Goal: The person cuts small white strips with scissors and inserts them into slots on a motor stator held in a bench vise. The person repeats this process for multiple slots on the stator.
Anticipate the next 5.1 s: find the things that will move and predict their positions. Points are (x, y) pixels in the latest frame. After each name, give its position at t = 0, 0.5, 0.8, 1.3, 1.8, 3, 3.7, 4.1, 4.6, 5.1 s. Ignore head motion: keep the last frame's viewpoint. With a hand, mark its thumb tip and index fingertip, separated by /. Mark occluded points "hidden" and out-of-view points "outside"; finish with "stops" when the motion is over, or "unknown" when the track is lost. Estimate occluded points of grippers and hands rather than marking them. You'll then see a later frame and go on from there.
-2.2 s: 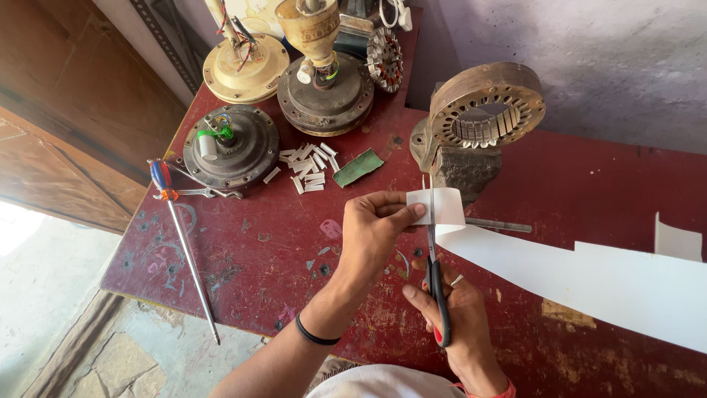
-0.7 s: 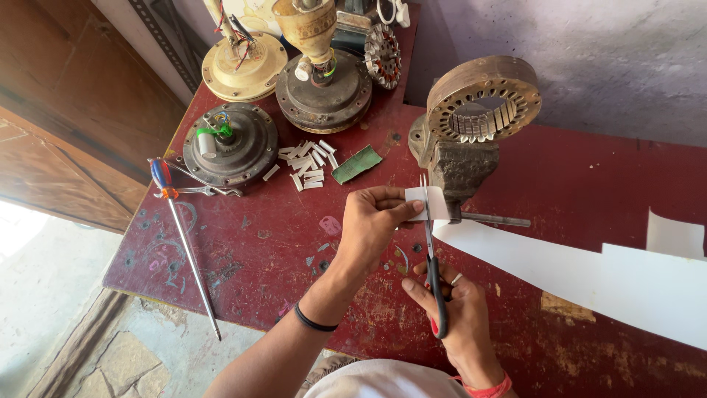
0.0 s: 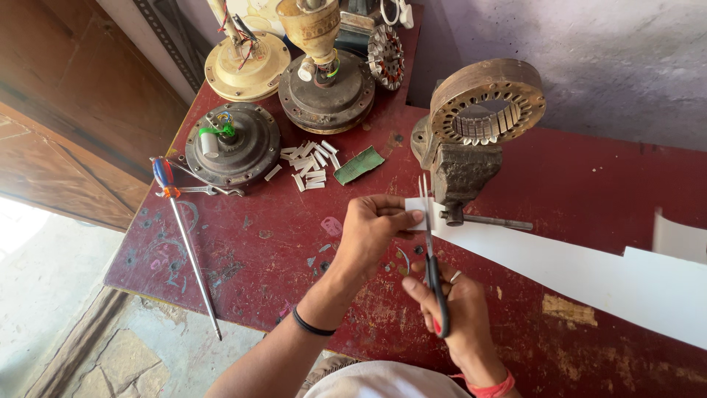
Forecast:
scissors with black and red handles: (431, 258) (429, 257) (424, 258) (425, 255) (425, 255) (400, 283) stops
small curled white paper piece: (416, 212) (415, 218) (412, 222) (414, 229) (413, 227) (393, 233) stops
left hand: (417, 215)/(416, 209) (418, 216)/(417, 212) (411, 208)/(413, 210) (411, 216)/(414, 221) (410, 217)/(413, 223) (392, 215)/(389, 219) (391, 218)/(387, 220) (394, 218)/(389, 221) (379, 211)/(380, 204) (377, 206)/(380, 193)
right hand: (408, 285)/(415, 274) (406, 283)/(414, 279) (400, 285)/(408, 269) (402, 280)/(406, 266) (402, 282)/(409, 280) (435, 359)/(439, 318) (427, 312)/(436, 282) (425, 307)/(432, 282) (429, 298)/(433, 275) (393, 247)/(400, 220)

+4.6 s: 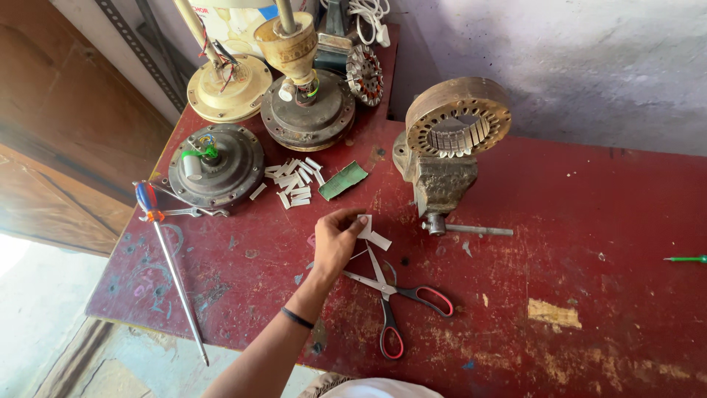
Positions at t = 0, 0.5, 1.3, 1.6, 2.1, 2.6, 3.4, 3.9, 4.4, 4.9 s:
scissors with black and red handles: (392, 293) (392, 293) (392, 293) (392, 293) (392, 293) (391, 304) (413, 223) (406, 221) stops
small white paper rectangle: (365, 227) (365, 218) (379, 223) (374, 221) (366, 220) (356, 195) (370, 177) (378, 183) stops
left hand: (364, 221)/(364, 213) (361, 216)/(364, 203) (370, 222)/(372, 217) (367, 219)/(371, 217) (365, 215)/(370, 212) (356, 191)/(360, 190) (379, 177)/(378, 170) (389, 183)/(389, 175) stops
right hand: (413, 304)/(416, 281) (377, 255)/(383, 228) (389, 212)/(382, 231) (381, 228)/(376, 226) (399, 281)/(413, 256) (416, 332)/(409, 297) (394, 261)/(408, 223) (388, 254)/(400, 214) (387, 256)/(396, 220) (386, 259)/(396, 227)

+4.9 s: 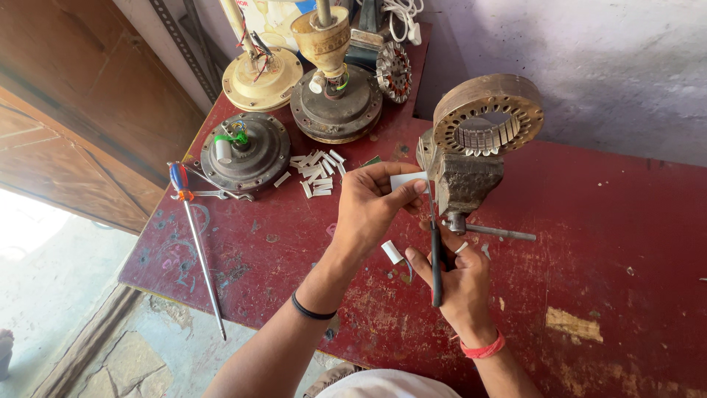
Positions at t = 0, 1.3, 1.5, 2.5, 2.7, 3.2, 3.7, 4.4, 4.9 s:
scissors with black and red handles: (434, 224) (436, 229) (429, 232) (430, 232) (430, 232) (429, 232) (430, 234) (488, 308) (488, 303)
small white paper rectangle: (409, 182) (406, 189) (408, 192) (410, 193) (409, 193) (408, 192) (407, 193) (387, 214) (390, 225)
left hand: (422, 183)/(422, 174) (402, 190)/(395, 171) (409, 185)/(412, 185) (417, 190)/(418, 182) (417, 189)/(417, 182) (415, 190)/(415, 181) (413, 189)/(414, 181) (384, 212)/(386, 204) (389, 219)/(391, 208)
right hand: (408, 257)/(421, 225) (405, 259)/(417, 231) (401, 262)/(413, 233) (406, 261)/(419, 233) (407, 261)/(420, 232) (407, 260)/(420, 236) (408, 259)/(420, 241) (507, 346)/(510, 314) (394, 255)/(392, 244)

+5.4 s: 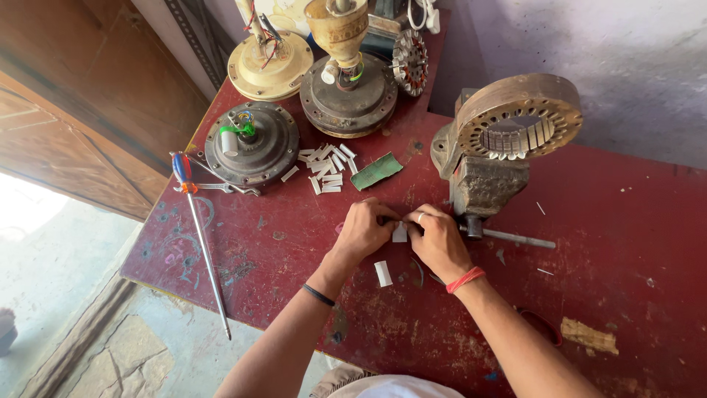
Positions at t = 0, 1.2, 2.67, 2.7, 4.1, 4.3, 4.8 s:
small white paper rectangle: (400, 232) (400, 233) (395, 239) (396, 240) (405, 254) stops
left hand: (394, 224)/(396, 214) (391, 227)/(399, 220) (389, 229)/(397, 224) (390, 230)/(400, 224) (398, 245)/(403, 236) (398, 246)/(402, 240) (393, 243)/(398, 240)
right hand: (411, 226)/(407, 219) (410, 230)/(408, 227) (409, 236)/(410, 228) (407, 235)/(409, 228) (412, 246)/(411, 240) (418, 249)/(412, 243) (427, 252)/(415, 244)

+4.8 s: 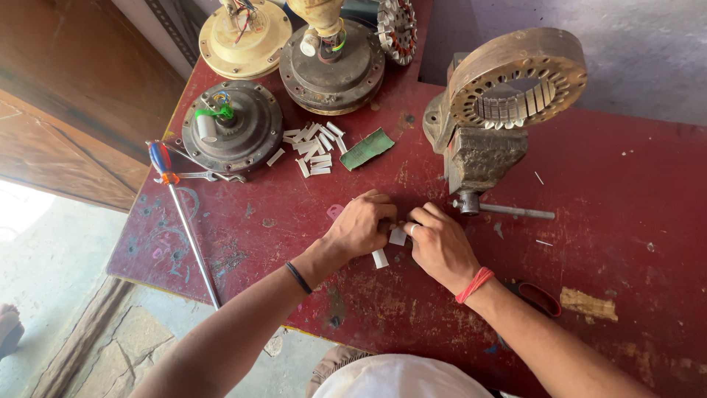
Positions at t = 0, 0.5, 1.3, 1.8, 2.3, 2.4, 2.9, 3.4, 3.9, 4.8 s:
small white paper rectangle: (398, 235) (397, 236) (397, 236) (401, 242) (408, 242) (409, 239) (422, 230) (433, 231) (436, 218) (445, 213)
left hand: (385, 226)/(390, 222) (384, 228)/(390, 226) (389, 249)/(394, 219) (394, 235)/(395, 227) (404, 232)/(406, 225) (403, 230)/(407, 222) (423, 216)/(422, 212) (436, 214)/(433, 214) (435, 210)/(432, 206) (439, 202)/(443, 198)
right hand: (421, 232)/(408, 225) (421, 240)/(409, 232) (417, 247)/(406, 224) (418, 245)/(413, 231) (418, 232)/(417, 226) (420, 231)/(418, 228) (432, 221)/(431, 221) (442, 218)/(442, 219) (452, 218)/(445, 214) (456, 203)/(454, 200)

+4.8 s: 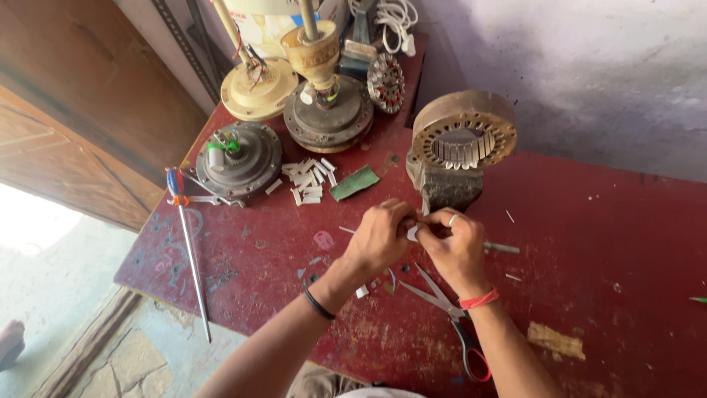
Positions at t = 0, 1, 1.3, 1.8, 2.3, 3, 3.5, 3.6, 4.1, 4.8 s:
small white paper rectangle: (413, 232) (393, 224) (377, 218) (376, 246) (371, 243) stops
left hand: (407, 222)/(412, 219) (382, 215)/(388, 214) (365, 216)/(370, 218) (360, 233)/(364, 225) (365, 244)/(378, 225) (363, 249)/(373, 229) (363, 252)/(367, 241) (368, 252)/(368, 232) (364, 254)/(367, 234) (363, 257)/(370, 237)
right hand: (423, 223)/(422, 221) (420, 227)/(414, 223) (404, 244)/(405, 235) (388, 245)/(385, 245) (405, 270)/(407, 256) (368, 256)/(382, 246) (366, 255)/(378, 247) (367, 257)/(378, 247) (370, 257)/(381, 247) (374, 256)/(383, 248)

